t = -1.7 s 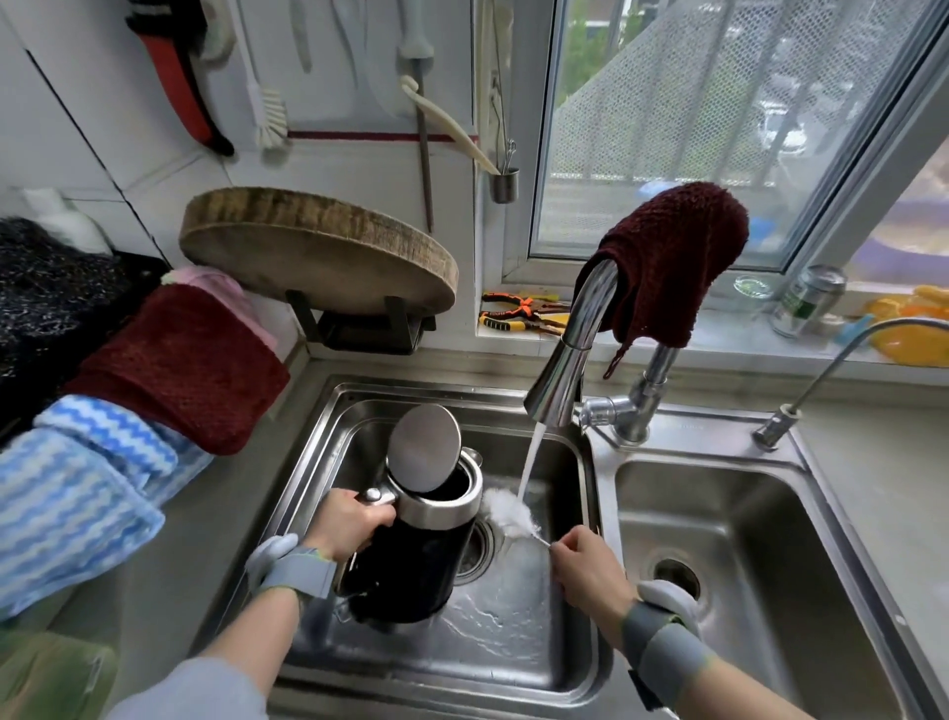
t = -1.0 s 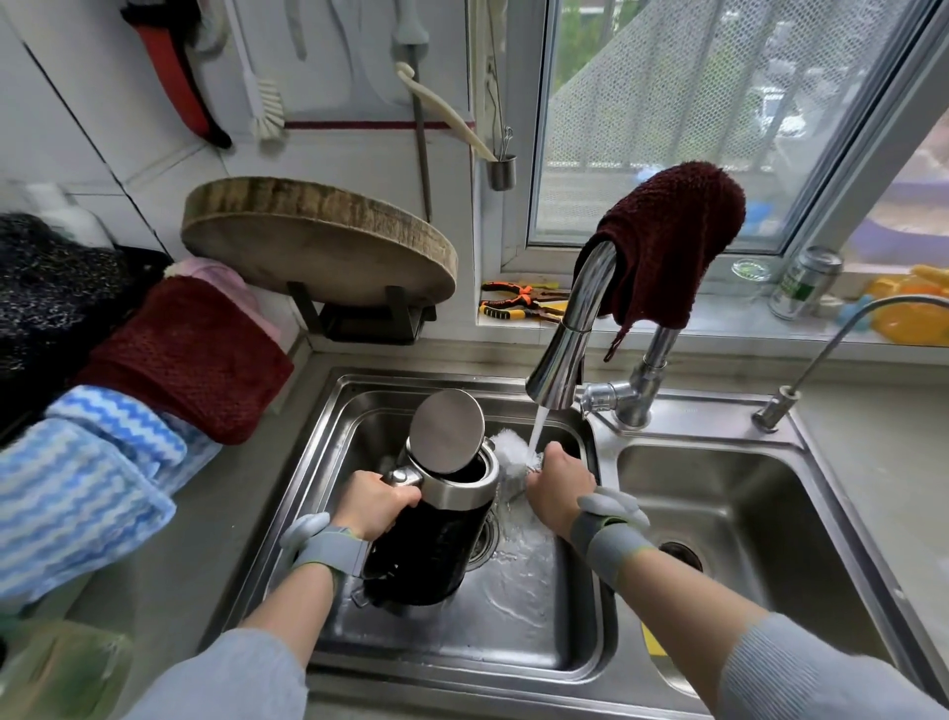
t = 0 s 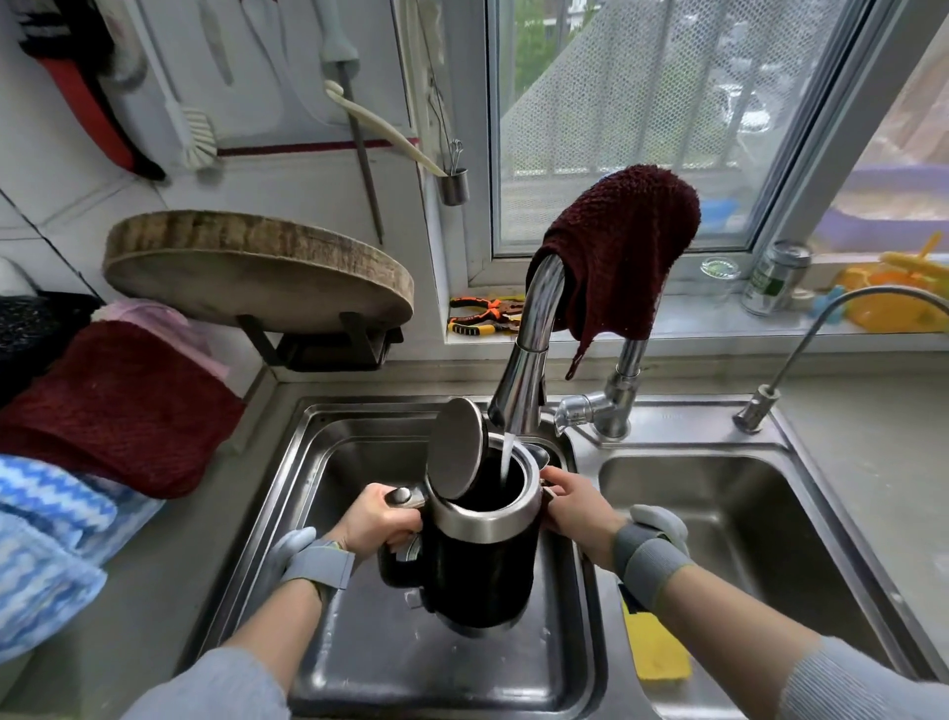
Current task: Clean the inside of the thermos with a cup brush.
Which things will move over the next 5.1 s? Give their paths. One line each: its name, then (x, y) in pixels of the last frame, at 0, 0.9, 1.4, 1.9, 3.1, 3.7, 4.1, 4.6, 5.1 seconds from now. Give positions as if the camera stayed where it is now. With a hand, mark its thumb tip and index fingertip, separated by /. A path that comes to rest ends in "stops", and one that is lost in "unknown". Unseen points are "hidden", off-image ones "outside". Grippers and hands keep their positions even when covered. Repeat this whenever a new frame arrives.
black steel thermos with hinged lid: (480, 543) (489, 528) (478, 543) (318, 536) (366, 514) (459, 528) (488, 542) (493, 538) (504, 551)
white fluffy cup brush: (546, 487) (547, 474) (542, 496) hidden hidden (516, 465) (528, 455) hidden hidden
left hand: (419, 525)/(398, 524) (426, 530)/(416, 530) (418, 528)/(403, 525) (406, 433)/(362, 432) (428, 443)/(391, 433) (396, 494)/(389, 531) (417, 513)/(421, 524) (429, 493)/(426, 523) (435, 504)/(434, 529)
right hand: (552, 511)/(511, 488) (551, 496)/(513, 462) (543, 521)/(509, 485) (407, 550)/(388, 518) (386, 576)/(371, 552) (543, 515)/(522, 487) (581, 479)/(573, 475) (486, 497)/(491, 487) (528, 508)/(530, 500)

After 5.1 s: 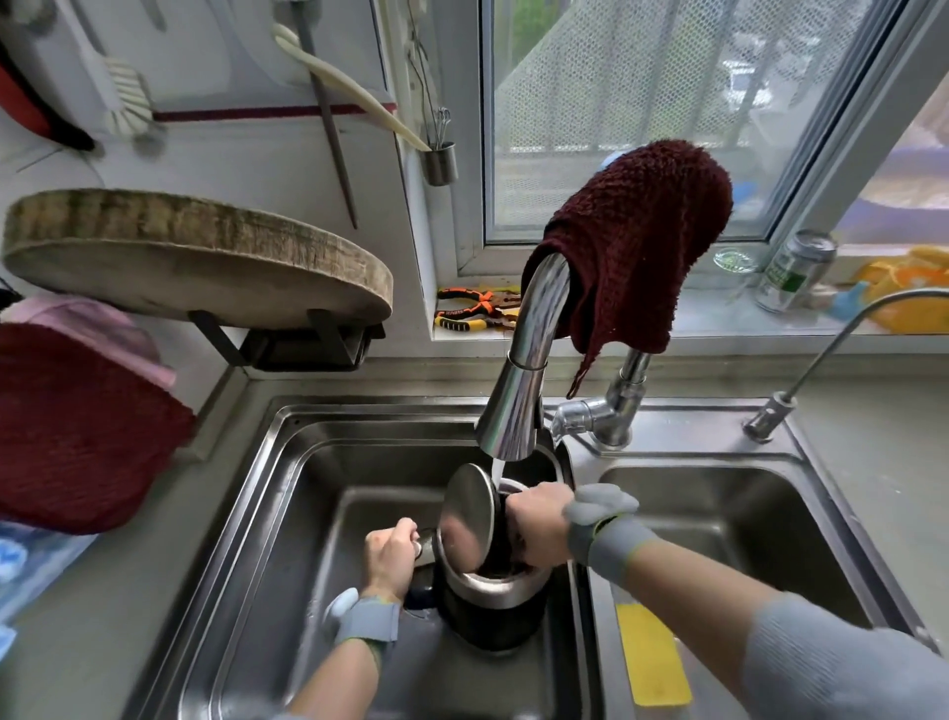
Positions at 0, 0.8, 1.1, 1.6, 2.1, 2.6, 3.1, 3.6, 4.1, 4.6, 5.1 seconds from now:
black steel thermos with hinged lid: (492, 576) (481, 565) (483, 565) (493, 573) (486, 547) (484, 554) (468, 556) (459, 558) (428, 564) (360, 568) (340, 571)
white fluffy cup brush: hidden hidden hidden hidden hidden (515, 476) (503, 507) (496, 541) (452, 516) (466, 484) (415, 572)
left hand: (417, 522)/(414, 554) (400, 514)/(394, 532) (406, 501)/(403, 519) (423, 498)/(419, 522) (409, 501)/(410, 524) (402, 518)/(406, 537) (395, 507)/(401, 524) (392, 485)/(401, 515) (345, 510)/(357, 541) (332, 481)/(328, 517) (352, 479)/(316, 491)
right hand: (519, 531)/(522, 521) (501, 519)/(498, 519) (504, 529)/(506, 522) (503, 517)/(500, 507) (523, 496)/(531, 511) (539, 453)/(539, 486) (519, 489)/(527, 496) (516, 510)/(532, 509) (499, 482)/(511, 518) (534, 527)/(514, 543) (427, 563)/(412, 556)

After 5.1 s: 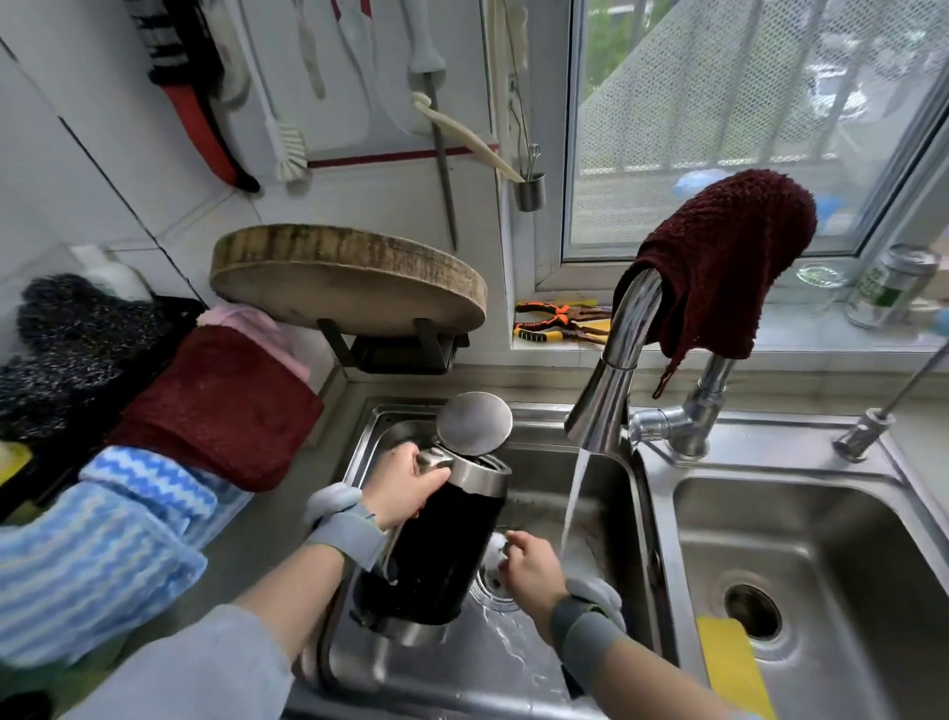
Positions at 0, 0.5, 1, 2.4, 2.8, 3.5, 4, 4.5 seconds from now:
black steel thermos with hinged lid: (437, 545) (431, 546) (440, 547) (461, 532) (441, 529) (429, 583) (415, 589) (486, 577)
white fluffy cup brush: (497, 558) hidden hidden hidden hidden (568, 593) (563, 620) (590, 605)
left hand: (447, 466)/(418, 474) (489, 438)/(461, 442) (499, 453)/(468, 448) (507, 437)/(472, 417) (477, 410)/(428, 427) (425, 487)/(395, 551) (397, 487)/(366, 552) (519, 523)/(499, 520)
right hand: (509, 551)/(493, 544) (459, 582)/(444, 565) (428, 614)/(417, 600) (462, 597)/(431, 591) (488, 550)/(497, 559) (477, 459)/(481, 451) (473, 499)/(469, 504) (572, 517)/(559, 517)

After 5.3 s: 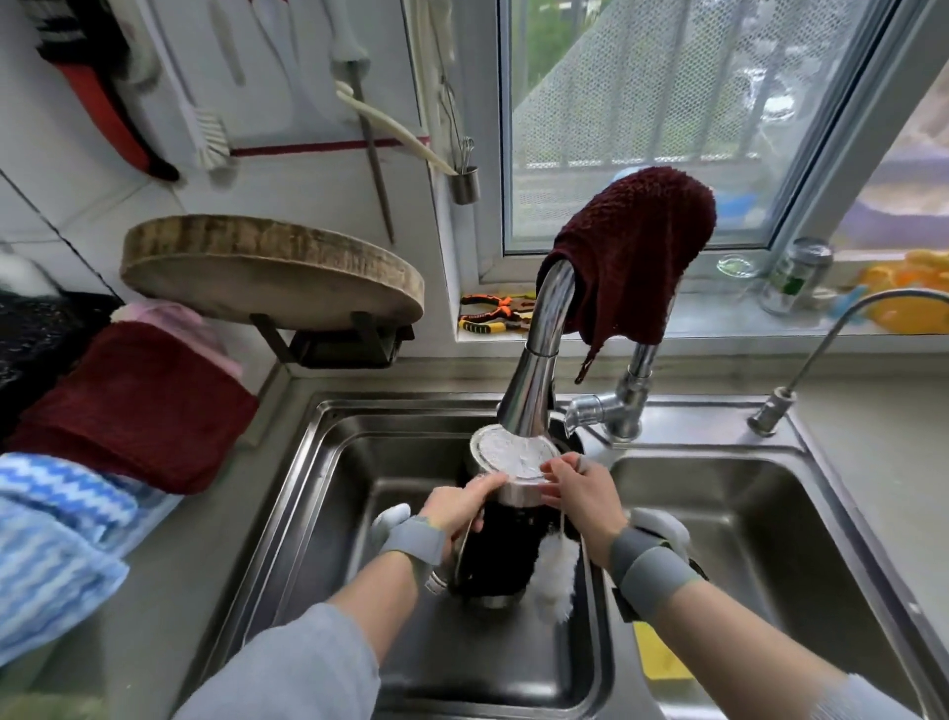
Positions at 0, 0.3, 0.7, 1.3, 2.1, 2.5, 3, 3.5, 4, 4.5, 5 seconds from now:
black steel thermos with hinged lid: (504, 520) (460, 547) (434, 533) (360, 542) (329, 542) (218, 527) (214, 526) (307, 588) (389, 562) (334, 439) (331, 440)
white fluffy cup brush: (556, 557) (558, 527) (563, 508) (485, 512) (430, 503) (365, 390) (391, 425) (536, 554) (495, 650) (475, 652) (466, 647)
left hand: (511, 471)/(493, 507) (468, 505)/(438, 545) (447, 474)/(419, 514) (367, 464)/(354, 494) (357, 444)/(334, 467) (294, 365)/(264, 396) (307, 337)/(255, 389) (376, 403)/(317, 435) (473, 444)/(446, 432) (490, 434)/(478, 426) (495, 435)/(494, 433)
right hand: (553, 464)/(541, 473) (536, 435)/(538, 461) (549, 427)/(562, 411) (481, 491)/(487, 510) (430, 446)/(443, 468) (280, 233)/(327, 277) (304, 269)/(323, 311) (423, 423)/(430, 447) (458, 501)/(449, 523) (462, 514)/(438, 515) (452, 513)/(423, 513)

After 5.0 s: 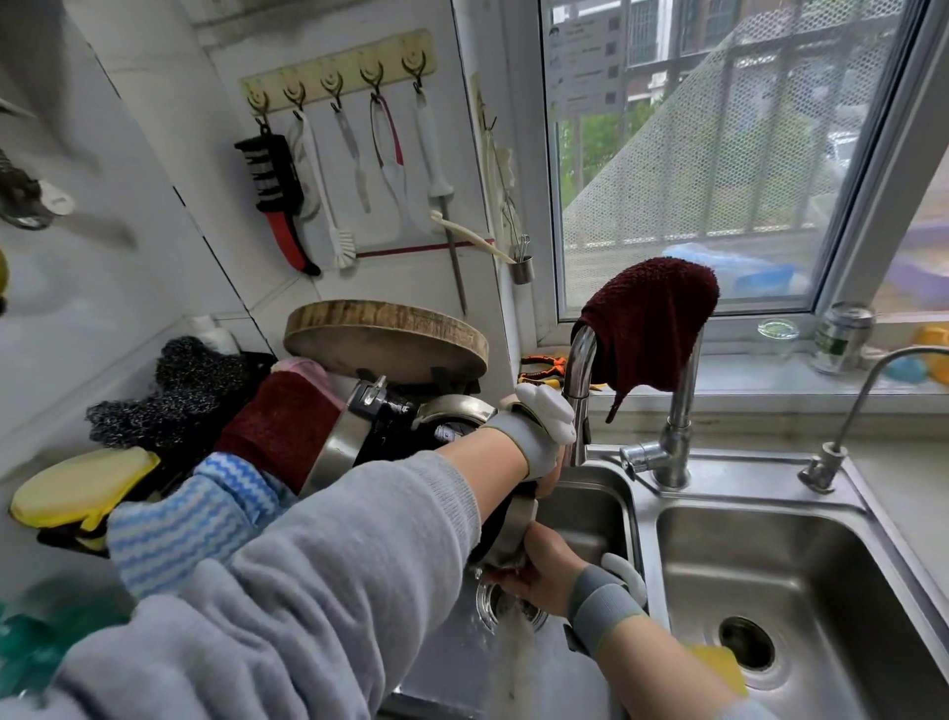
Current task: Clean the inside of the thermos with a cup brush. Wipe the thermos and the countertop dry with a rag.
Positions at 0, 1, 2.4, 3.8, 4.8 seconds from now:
black steel thermos with hinged lid: (415, 453) (468, 547) (467, 573) stops
white fluffy cup brush: (513, 646) (603, 636) (453, 419) (371, 235) (368, 223)
left hand: (539, 463)/(539, 462) (515, 478)/(477, 489) (426, 422)/(436, 414) (376, 228)/(347, 234) (628, 313)/(627, 294)
right hand: (504, 529)/(481, 529) (539, 500)/(534, 513) (393, 312)/(401, 333) (341, 149)/(345, 157) (674, 283)/(707, 285)

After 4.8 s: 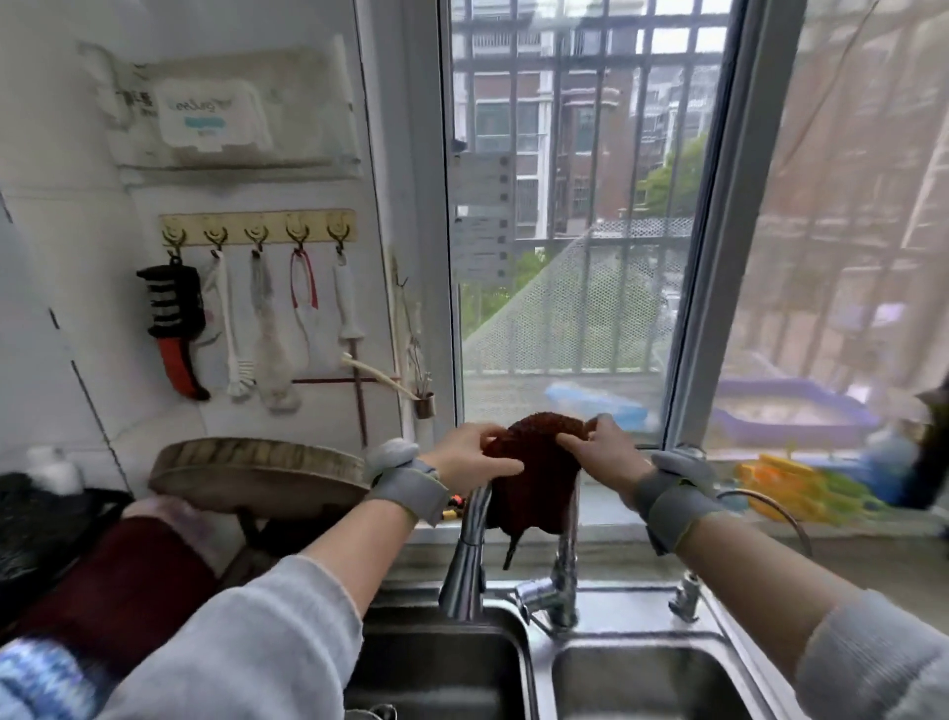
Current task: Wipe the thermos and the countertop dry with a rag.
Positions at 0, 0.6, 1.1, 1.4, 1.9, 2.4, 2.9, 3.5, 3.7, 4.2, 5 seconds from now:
black steel thermos with hinged lid: (371, 713) (371, 713) (371, 713) outside outside outside outside outside outside outside outside
dark red rag with hanging loop: (534, 471) (450, 511) (353, 691) outside (409, 663) outside outside (315, 604) (304, 620) (316, 611) (403, 644)
left hand: (517, 463)/(516, 443) (413, 451)/(421, 469) outside outside (353, 711)/outside (372, 713)/(350, 705) (387, 711)/outside (255, 546)/(336, 575) (246, 556)/(286, 576) (218, 520)/(295, 551) (324, 614)/(305, 701)
right hand: (554, 435)/(579, 435) (461, 454)/(449, 451) (352, 647)/(341, 645) (358, 680)/(367, 683) (372, 639)/(376, 625) outside/(418, 716) (418, 697)/(423, 696) (309, 626)/(284, 602) (307, 713)/(273, 682) (293, 700)/(324, 603) (326, 612)/(328, 589)

